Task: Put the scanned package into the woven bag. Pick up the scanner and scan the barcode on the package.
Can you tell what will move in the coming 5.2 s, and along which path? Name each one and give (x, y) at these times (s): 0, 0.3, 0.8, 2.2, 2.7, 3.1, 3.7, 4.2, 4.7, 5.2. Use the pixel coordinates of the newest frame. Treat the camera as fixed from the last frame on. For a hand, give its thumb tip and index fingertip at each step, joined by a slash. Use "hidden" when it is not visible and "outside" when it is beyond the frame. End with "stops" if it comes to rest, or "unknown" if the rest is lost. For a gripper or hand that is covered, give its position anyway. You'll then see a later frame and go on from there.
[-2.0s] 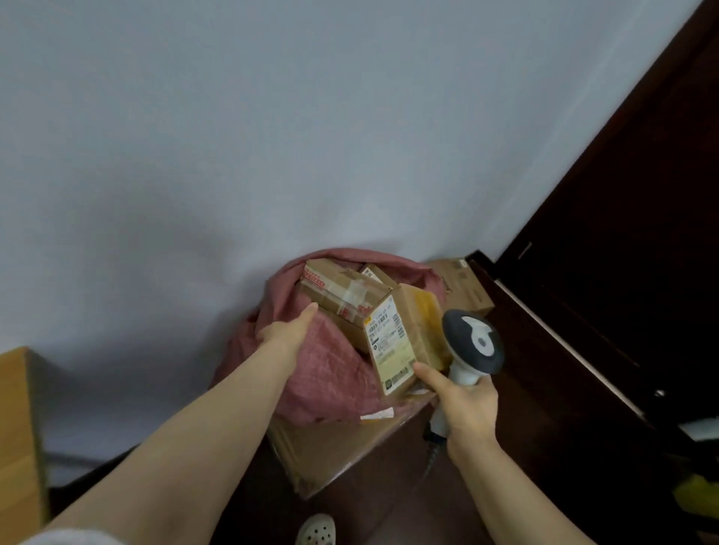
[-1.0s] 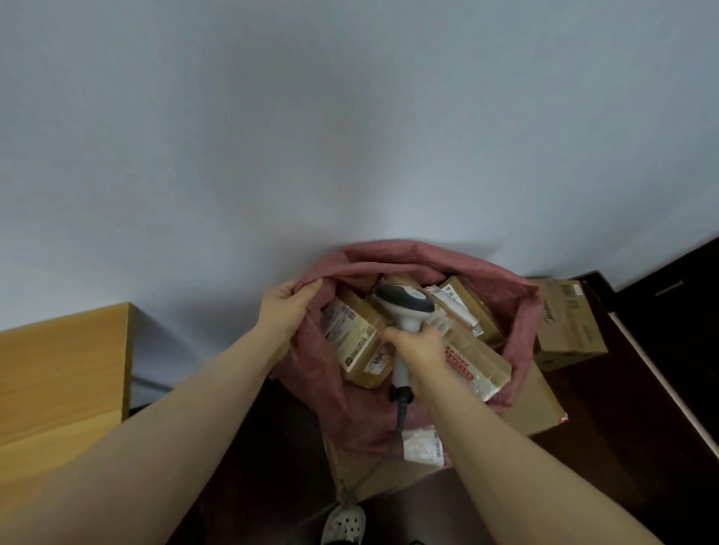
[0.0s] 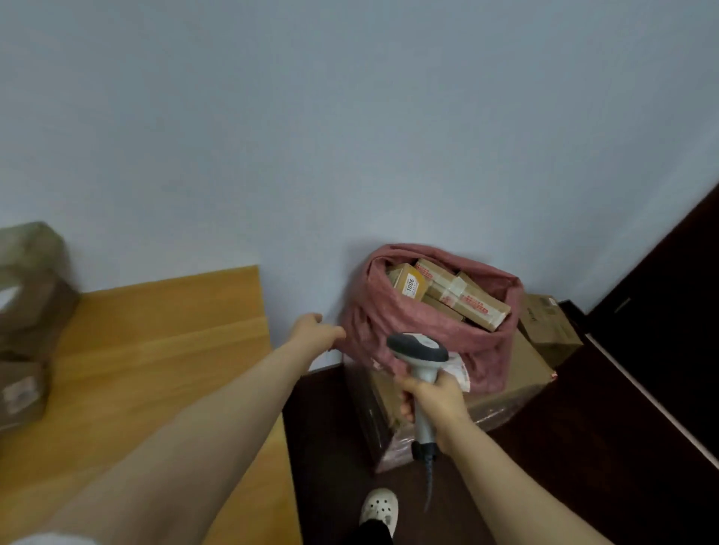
gray barcode scanner: (421, 376) (295, 467) outside outside outside outside (77, 414) (471, 451) (587, 391) (554, 325)
flat cardboard box labeled 060: hidden outside outside outside outside outside outside (362, 469) (541, 324) (519, 233)
left hand: (344, 334)/(318, 317) (215, 401)/(193, 376) outside outside outside outside outside (337, 382)/(341, 376) (481, 323)/(469, 325) (487, 247)/(482, 256)
right hand: (398, 384)/(404, 388) (263, 490)/(268, 492) outside outside outside outside (12, 432)/(56, 402) (408, 452)/(429, 433) (550, 377)/(552, 380) (530, 323)/(533, 325)

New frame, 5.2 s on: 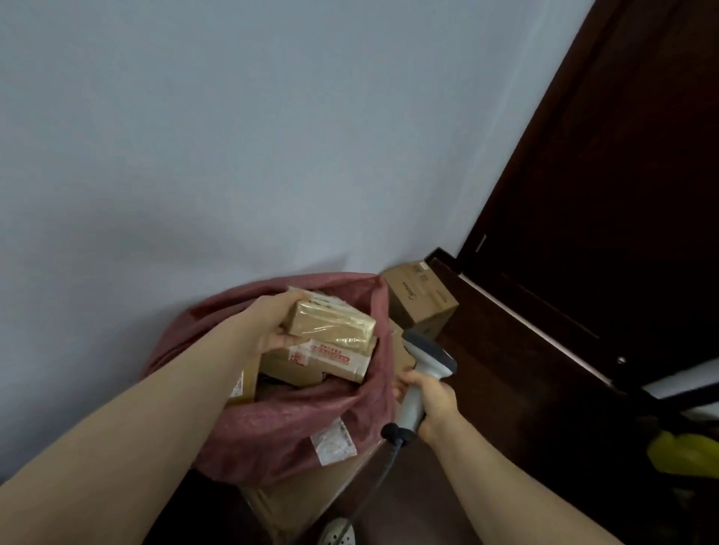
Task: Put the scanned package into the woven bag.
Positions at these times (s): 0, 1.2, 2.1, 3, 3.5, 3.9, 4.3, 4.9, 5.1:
gray barcode scanner: (422, 376) (433, 364) (385, 373) (414, 335) (409, 383) (405, 331) (397, 330) (392, 354) (396, 366)
red woven bag: (281, 388) (292, 380) (298, 382) (280, 360) (281, 376) (284, 361) (291, 346) (295, 363) (291, 367)
flat cardboard box labeled 060: (330, 320) (358, 302) (329, 280) stops
left hand: (314, 300)/(314, 308) (342, 312)/(309, 296) (246, 307)/(235, 302) (216, 224)/(222, 228) (221, 304)/(209, 306) (236, 233)/(241, 230) (220, 240)/(223, 241) (232, 285)/(225, 270) (225, 297)/(224, 279)
right hand: (395, 386)/(400, 381) (405, 361)/(412, 361) (367, 395)/(369, 389) (385, 343)/(394, 332) (379, 384)/(389, 378) (374, 332)/(386, 329) (368, 326)/(377, 327) (366, 351)/(376, 351) (368, 363)/(381, 365)

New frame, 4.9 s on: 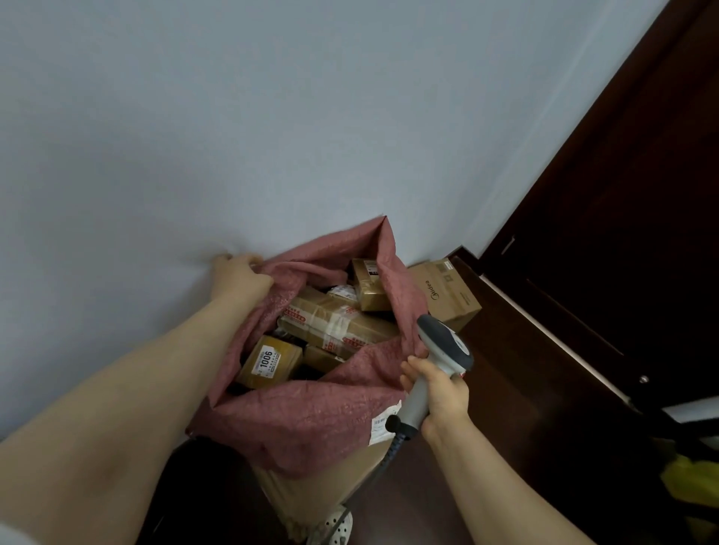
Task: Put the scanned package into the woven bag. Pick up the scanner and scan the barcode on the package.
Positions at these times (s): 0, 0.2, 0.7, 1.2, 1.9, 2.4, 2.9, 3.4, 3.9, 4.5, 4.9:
gray barcode scanner: (434, 369) (441, 384) outside hidden hidden hidden hidden hidden hidden hidden hidden
red woven bag: (320, 360) (318, 358) (313, 344) stops
left hand: (268, 279)/(261, 262) (264, 294)/(262, 274) outside unknown
right hand: (406, 363)/(416, 362) (411, 378)/(424, 381) outside unknown

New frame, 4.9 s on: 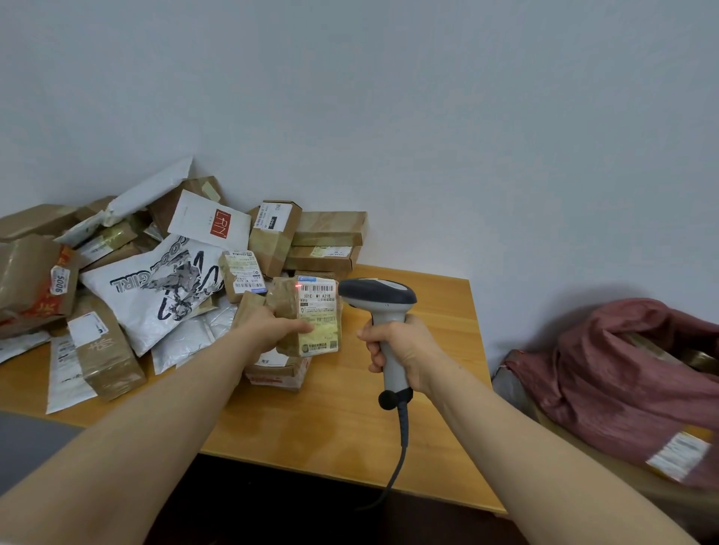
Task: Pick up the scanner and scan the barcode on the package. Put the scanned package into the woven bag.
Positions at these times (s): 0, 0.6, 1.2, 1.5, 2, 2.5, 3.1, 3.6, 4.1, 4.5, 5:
gray barcode scanner: (385, 324) (453, 342) outside outside outside outside (663, 467) (470, 399) (345, 358) (357, 347) (464, 443)
small box with yellow and blue label: (308, 316) (373, 325) (640, 390) (679, 359) (670, 347) (642, 336) stops
flat cardboard box labeled 060: (248, 309) (248, 309) (248, 309) (248, 309) (248, 309) (248, 309) (248, 309) (248, 309) (232, 327) (280, 307) (385, 410)
left hand: (312, 332)/(300, 320) (371, 335)/(362, 329) (687, 413)/(645, 399) (718, 374)/(693, 358) (688, 347)/(681, 323) (657, 343)/(654, 326) (554, 398)/(537, 377) (331, 366)/(306, 333) (235, 352)/(210, 339) (254, 350)/(249, 310) (366, 441)/(379, 409)
right hand: (357, 338)/(367, 337) (423, 335)/(429, 338) (695, 426)/(708, 431) outside outside outside (625, 460)/(626, 454) (439, 402)/(440, 397) (321, 361)/(322, 357) (332, 341)/(335, 342) (437, 418)/(433, 427)

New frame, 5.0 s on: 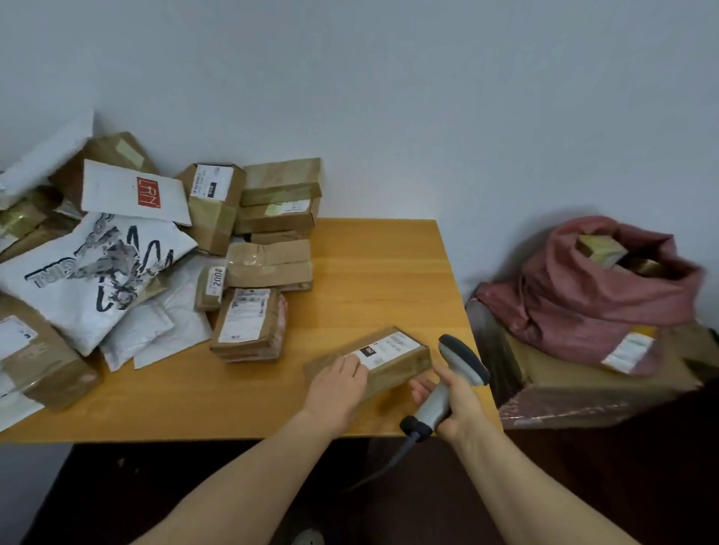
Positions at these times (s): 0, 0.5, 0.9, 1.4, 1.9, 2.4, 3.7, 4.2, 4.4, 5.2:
gray barcode scanner: (452, 382) (436, 395) (430, 346) (405, 304) (407, 298) (405, 298) outside outside outside (715, 323)
flat cardboard box labeled 060: (371, 364) (376, 379) (374, 350) (337, 292) (329, 291) (332, 289) (650, 287) (662, 224) (661, 244) (626, 264)
left hand: (356, 397)/(365, 364) (356, 351)/(347, 350) (361, 347)/(352, 348) (333, 298)/(305, 292) (323, 297)/(303, 295) (328, 294)/(310, 292) (656, 305)/(640, 292) (654, 242)/(637, 219) (647, 255)/(640, 234) (613, 265)/(606, 257)
right hand: (423, 363)/(420, 372) (410, 377)/(410, 391) (402, 339)/(412, 340) (375, 311)/(384, 315) (377, 309)/(390, 313) (376, 307)/(387, 309) (718, 352)/(718, 357) (717, 325)/(716, 327) (703, 318)/(703, 321) (687, 311)/(688, 313)

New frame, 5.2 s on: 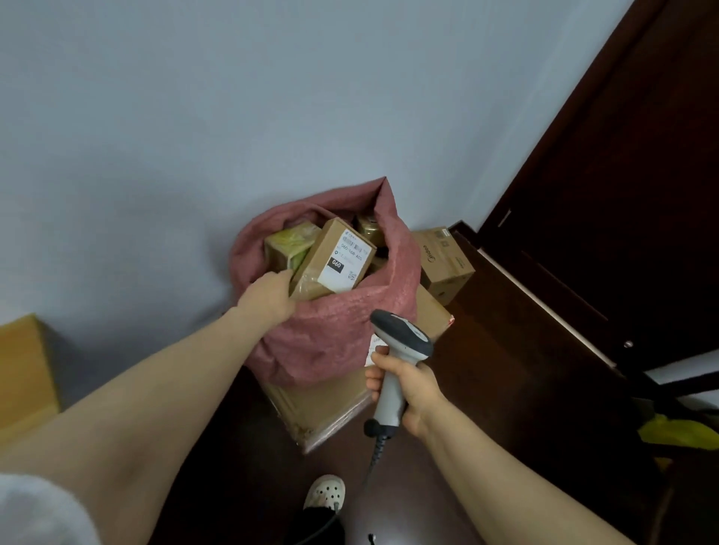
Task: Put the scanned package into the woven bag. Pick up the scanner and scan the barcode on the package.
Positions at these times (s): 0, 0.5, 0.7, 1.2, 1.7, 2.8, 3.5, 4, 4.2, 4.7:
gray barcode scanner: (398, 363) outside outside outside outside hidden hidden outside outside (438, 543)
small box marked 2008: hidden hidden hidden hidden hidden hidden hidden outside outside (242, 418)
left hand: (293, 297)/(288, 280) outside outside unknown
right hand: (367, 360)/(372, 357) outside outside outside unknown

